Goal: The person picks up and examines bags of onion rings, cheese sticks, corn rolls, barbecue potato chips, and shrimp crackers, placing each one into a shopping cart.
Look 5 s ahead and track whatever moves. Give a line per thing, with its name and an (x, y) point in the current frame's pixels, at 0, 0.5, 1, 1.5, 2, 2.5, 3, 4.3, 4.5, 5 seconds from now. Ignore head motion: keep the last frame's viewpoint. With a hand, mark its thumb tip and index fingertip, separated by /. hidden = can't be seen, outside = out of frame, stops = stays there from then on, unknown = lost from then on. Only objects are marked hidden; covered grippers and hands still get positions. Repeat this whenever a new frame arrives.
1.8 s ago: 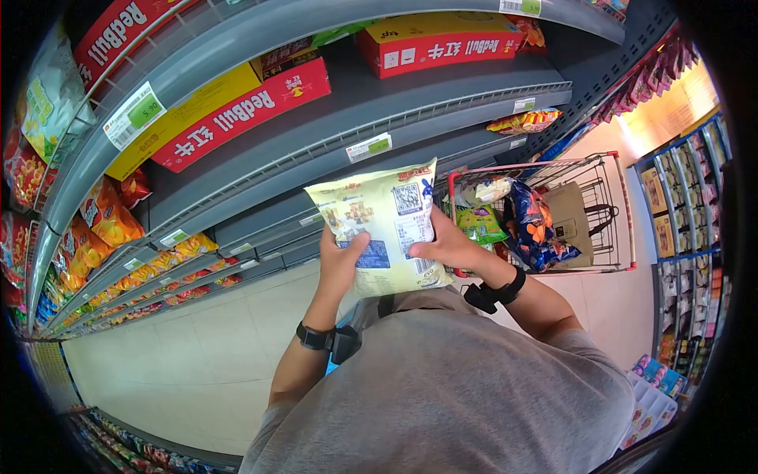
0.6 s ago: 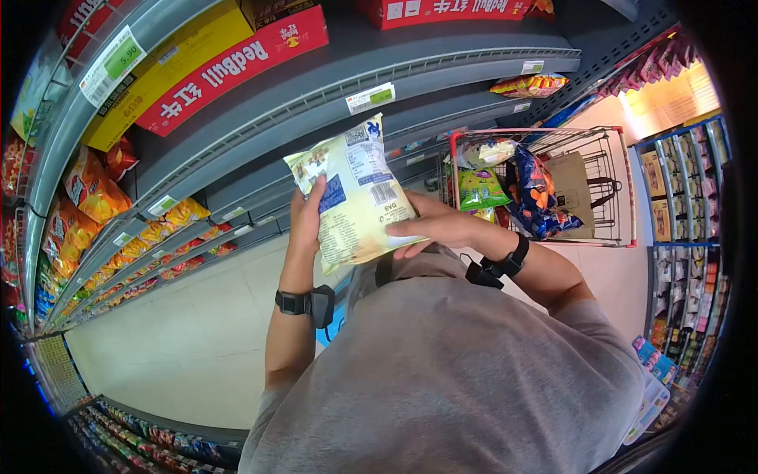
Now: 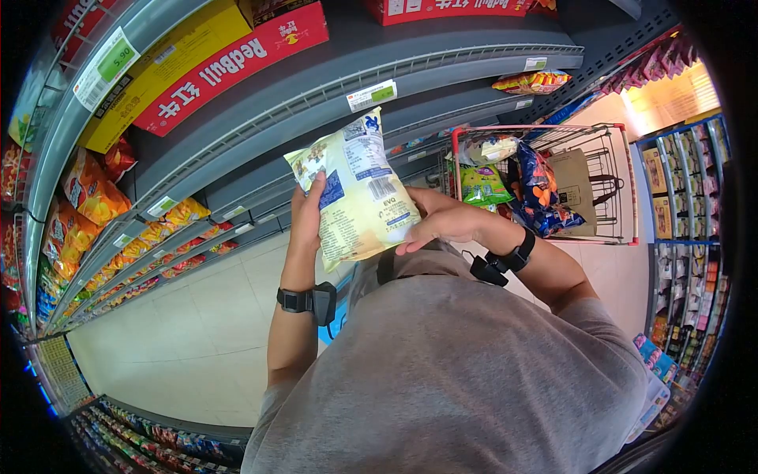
pale yellow Oishi cheese sticks bag: (353, 192) (360, 192) (294, 140) (198, 216) (121, 198) (116, 172) (120, 165) (125, 154) stops
left hand: (321, 174)/(325, 170) (323, 187)/(315, 166) (278, 246)/(225, 212) (191, 259)/(176, 239) (114, 241)/(91, 225) (77, 196)/(80, 186) (73, 179)/(80, 178) unknown
right hand: (407, 238)/(385, 202) (398, 218)/(383, 178) (308, 181)/(300, 139) (217, 232)/(192, 179) (128, 204)/(114, 176) (115, 152)/(118, 142) (108, 128)/(117, 134) (708, 283)/(705, 275) (708, 239)/(709, 233) (535, 161)/(531, 160)

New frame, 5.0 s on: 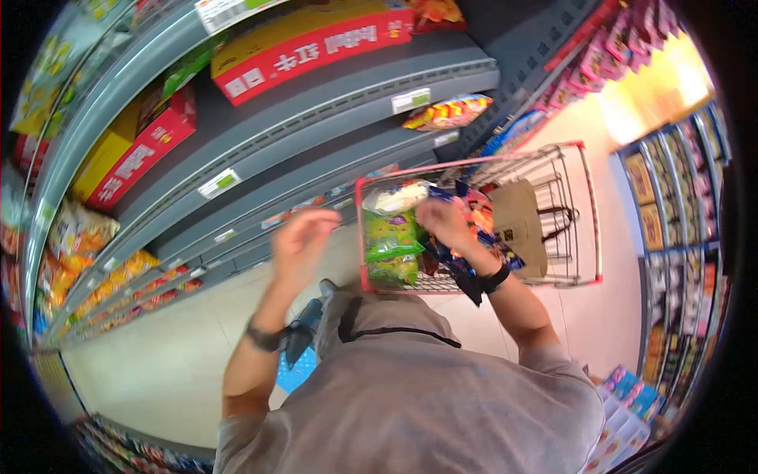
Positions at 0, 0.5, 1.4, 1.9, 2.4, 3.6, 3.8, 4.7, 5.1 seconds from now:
pale yellow Oishi cheese sticks bag: (398, 197) (398, 197) (398, 197) (398, 197) (391, 201) (259, 262) (239, 276) (212, 297) (214, 278)
left hand: (328, 225)/(334, 219) (356, 276)/(359, 270) (314, 291)/(318, 286) (286, 292)/(291, 287) (292, 292)/(295, 288) (223, 275)/(254, 259) (214, 289)/(228, 273) (198, 307)/(187, 278) (185, 298)/(159, 274)
right hand: (421, 217)/(419, 215) (413, 258)/(421, 249) (412, 249)/(417, 252) (406, 203)/(408, 219) (394, 198)/(396, 207) (284, 318)/(282, 311) (286, 313)/(286, 302) (222, 309)/(222, 265) (226, 263)/(231, 245)

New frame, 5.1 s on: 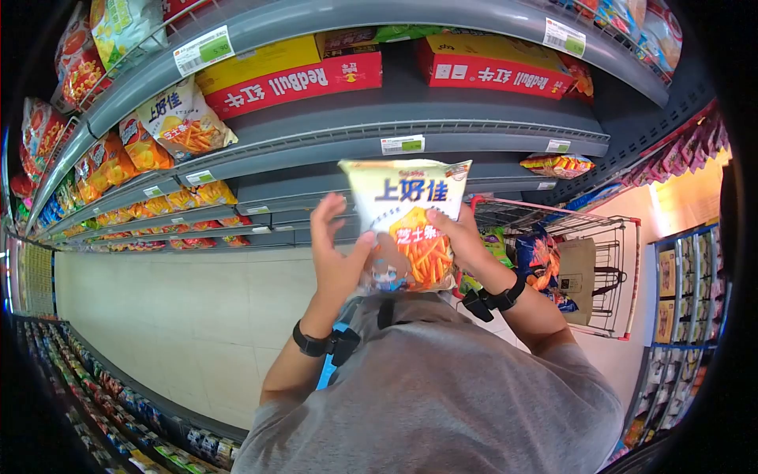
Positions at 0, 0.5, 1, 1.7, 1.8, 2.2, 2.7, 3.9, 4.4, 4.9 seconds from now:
pale yellow Oishi cheese sticks bag: (406, 225) (348, 223) (384, 233) (389, 240) (389, 238) (381, 237) (380, 234) (373, 223) (365, 218) (366, 218)
left hand: (370, 234)/(340, 198) (342, 242)/(332, 216) (377, 260)/(345, 214) (386, 269)/(367, 233) (385, 267)/(366, 230) (365, 235)/(351, 213) (359, 230)/(348, 210) (349, 231)/(341, 212) (342, 225)/(337, 210) (343, 226)/(336, 209)
right hand: (428, 214)/(425, 201) (401, 250)/(394, 208) (409, 233)/(410, 203) (427, 241)/(419, 200) (426, 237)/(418, 195) (403, 250)/(403, 208) (406, 226)/(398, 213) (398, 235)/(392, 207) (402, 255)/(392, 206) (409, 261)/(391, 208)

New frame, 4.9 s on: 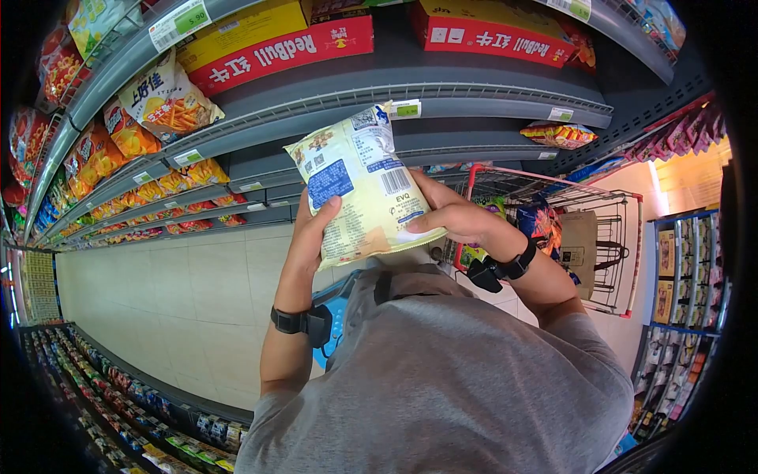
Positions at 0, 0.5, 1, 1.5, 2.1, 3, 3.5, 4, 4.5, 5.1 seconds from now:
pale yellow Oishi cheese sticks bag: (361, 187) (371, 186) (346, 128) (275, 155) (230, 64) (229, 66) (233, 65) stops
left hand: (337, 197)/(329, 179) (357, 227)/(333, 173) (342, 220)/(292, 152) (248, 178)/(239, 153) (190, 93)/(177, 76) (237, 93)/(232, 70) (235, 92)/(232, 82) (383, 190)/(388, 185) (443, 239)/(447, 234) (447, 247)/(446, 245)
right hand: (408, 232)/(388, 176) (405, 203)/(389, 168) (346, 174)/(363, 115) (297, 160)/(299, 107) (254, 94)/(248, 50) (253, 56)/(255, 43) (273, 94)/(273, 80) (528, 190)/(524, 186) (509, 232)/(506, 239) (515, 221)/(511, 219)

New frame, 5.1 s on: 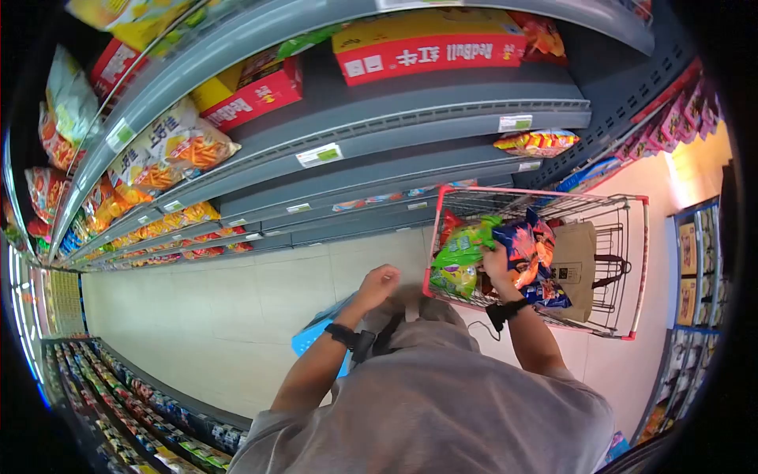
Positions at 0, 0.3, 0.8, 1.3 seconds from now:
green onion rings bag: (467, 245) (403, 250) (305, 284) (298, 278)
left hand: (397, 279)/(398, 276) (354, 260)/(376, 263) (289, 295)/(293, 265) (292, 292)/(281, 259)
right hand: (481, 246)/(478, 243) (438, 261)/(434, 258) (319, 307)/(334, 257) (310, 290)/(328, 251)

